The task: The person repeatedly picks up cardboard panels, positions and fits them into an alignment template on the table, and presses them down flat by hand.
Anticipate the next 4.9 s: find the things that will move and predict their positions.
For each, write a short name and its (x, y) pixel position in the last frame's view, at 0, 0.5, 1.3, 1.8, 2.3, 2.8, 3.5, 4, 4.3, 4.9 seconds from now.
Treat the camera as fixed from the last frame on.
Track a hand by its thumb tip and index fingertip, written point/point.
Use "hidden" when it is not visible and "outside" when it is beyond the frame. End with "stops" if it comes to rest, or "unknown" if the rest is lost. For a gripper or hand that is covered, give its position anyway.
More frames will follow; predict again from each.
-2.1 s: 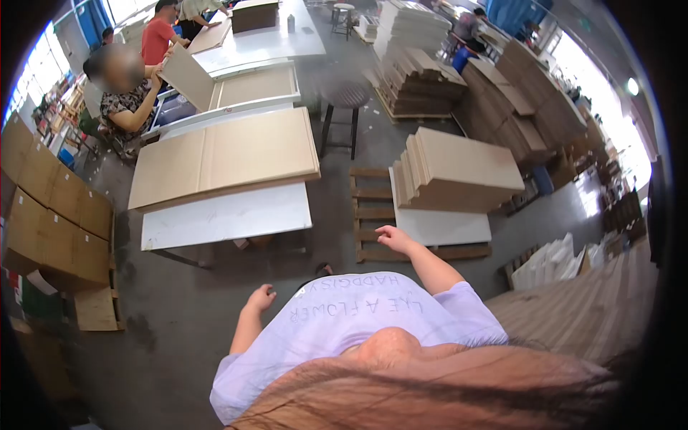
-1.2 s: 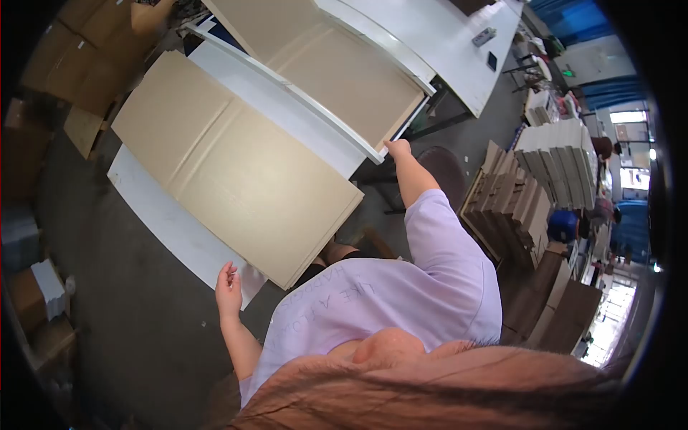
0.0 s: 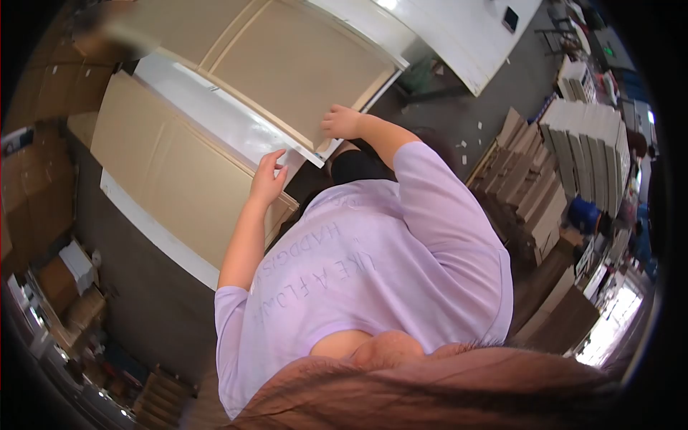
creased brown cardboard panel: (234, 38) (247, 31) (225, 22) outside outside outside outside outside outside outside
left hand: (285, 168)/(282, 149) (264, 111)/(263, 94) (212, 106)/(209, 100) (193, 90)/(180, 94) (198, 33)/(183, 37) (185, 30)/(171, 29) (162, 14)/(159, 18) outside outside outside
right hand: (334, 134)/(331, 132) (314, 75)/(307, 59) outside outside outside outside outside outside outside outside

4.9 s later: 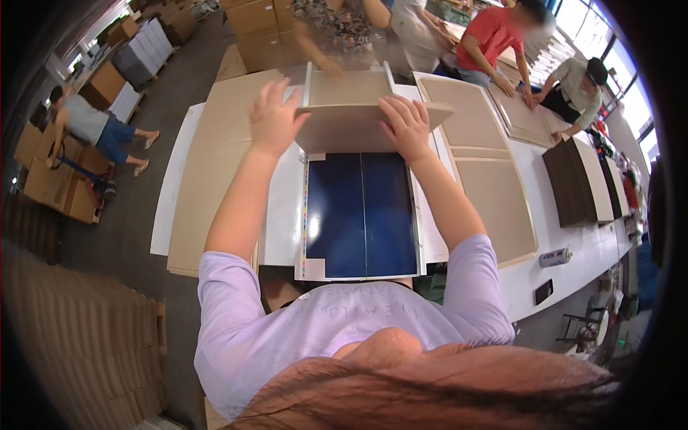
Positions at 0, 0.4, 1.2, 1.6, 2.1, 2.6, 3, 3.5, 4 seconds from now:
creased brown cardboard panel: (349, 116) (363, 114) (363, 130) (355, 157) (353, 154) (356, 151) (357, 148) (358, 158) (197, 155)
left hand: (301, 104)/(298, 94) (352, 110)/(344, 106) (336, 162)/(333, 158) (297, 234)/(287, 203) (313, 249)/(318, 247) (304, 243)/(317, 246) (306, 246)/(320, 247) (364, 230)/(367, 221) (175, 259)/(179, 251)
right hand: (383, 117)/(382, 103) (408, 111)/(410, 99) (377, 173)/(373, 148) (375, 233)/(367, 221) (372, 257)/(365, 243) (367, 250)/(362, 250) (419, 239)/(405, 244) (433, 228)/(410, 225) (448, 258)/(444, 254)

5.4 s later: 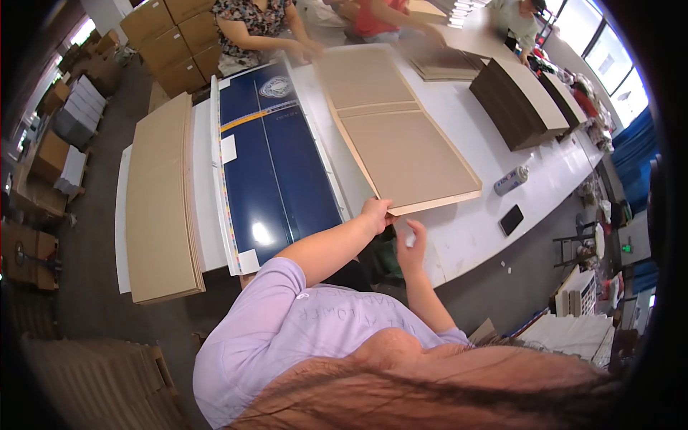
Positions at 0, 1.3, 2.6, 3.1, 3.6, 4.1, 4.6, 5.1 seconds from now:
creased brown cardboard panel: (378, 110) (262, 139) (267, 161) (265, 145) (261, 138) stops
left hand: (392, 199)/(393, 195) (233, 252)/(226, 232) (231, 257)/(230, 246) (233, 244)/(219, 228) (232, 240)/(222, 219) (237, 182)/(233, 166) (221, 156)/(221, 144) (223, 225)/(215, 213)
right hand: (404, 226)/(407, 221) (326, 231)/(328, 207) (338, 212)/(339, 207) (335, 207)/(339, 183) (325, 201)/(326, 176) (279, 205)/(272, 186) (278, 203)/(272, 185) (328, 187)/(331, 165)

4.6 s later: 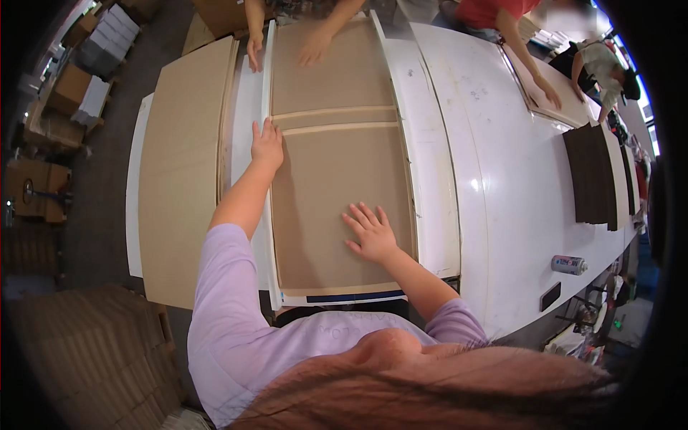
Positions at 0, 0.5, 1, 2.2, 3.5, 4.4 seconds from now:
creased brown cardboard panel: (335, 127) (335, 127) (335, 127) (338, 140) (345, 133) (328, 137)
left hand: (276, 144)/(277, 125) (268, 245)/(258, 223) (295, 248)/(283, 227) (277, 327)/(266, 310) (222, 254)/(213, 244) (224, 242)/(209, 249)
right hand: (349, 241)/(347, 214) (415, 236)/(426, 207) (409, 240)/(416, 212) (353, 299)/(354, 292) (470, 233)/(481, 234) (479, 225)/(482, 229)

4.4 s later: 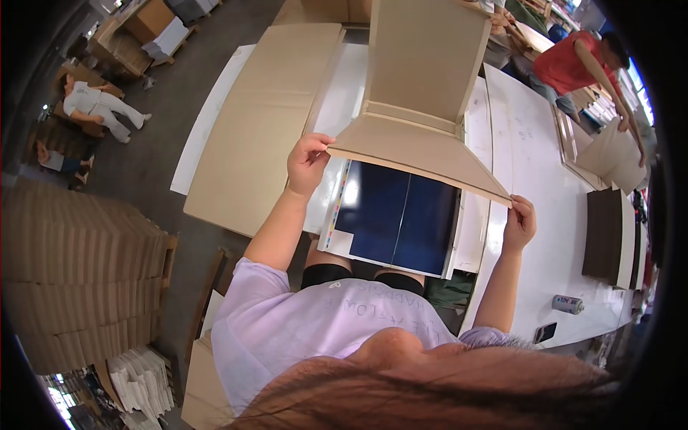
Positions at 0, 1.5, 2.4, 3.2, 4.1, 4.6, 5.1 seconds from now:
creased brown cardboard panel: (413, 120) (427, 89) (427, 84) (433, 131) (414, 142) (413, 139) (418, 149)
left hand: (331, 152)/(324, 148) (357, 89)/(354, 77) (441, 103)/(440, 98) (362, 138)/(363, 132) (326, 216)/(330, 207) (318, 214)/(328, 214) (389, 243)/(402, 234)
right hand: (511, 204)/(512, 205) (395, 95)/(405, 93) (471, 116)/(470, 101) (505, 179)/(502, 167) (398, 241)/(398, 233) (465, 249)/(446, 245) (478, 255)/(455, 245)

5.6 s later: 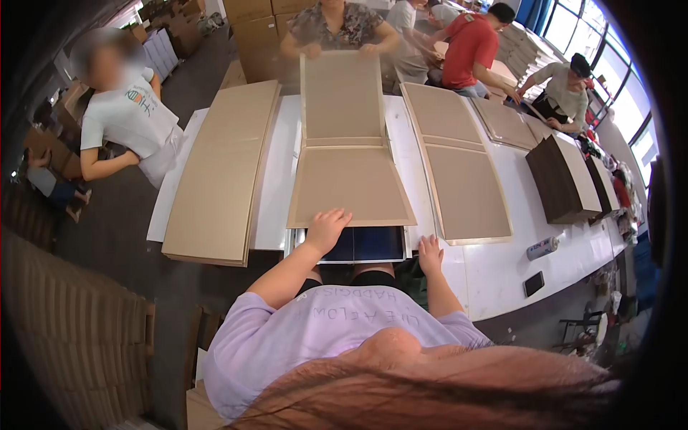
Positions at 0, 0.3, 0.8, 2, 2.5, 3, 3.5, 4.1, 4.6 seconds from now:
creased brown cardboard panel: (344, 144) (345, 141) (345, 137) (231, 161) stops
creased brown cardboard panel: (454, 145) (454, 145) (454, 145) (454, 145) (462, 160) (434, 154) (359, 136) (345, 148) (346, 151)
left hand: (341, 225)/(349, 214) (341, 220)/(349, 210) (338, 205)/(345, 195) (198, 245)/(200, 244) (411, 220)/(412, 221) (431, 211)/(432, 204) (301, 215)/(304, 202) (298, 235)/(300, 221) (297, 234)/(295, 229)
right hand: (420, 245)/(424, 238) (417, 249)/(424, 237) (416, 249)/(423, 237) (444, 240)/(449, 234) (456, 226)/(457, 226) (494, 247)/(478, 233) (434, 224)/(431, 213) (404, 239)/(400, 226) (401, 238)/(402, 230)

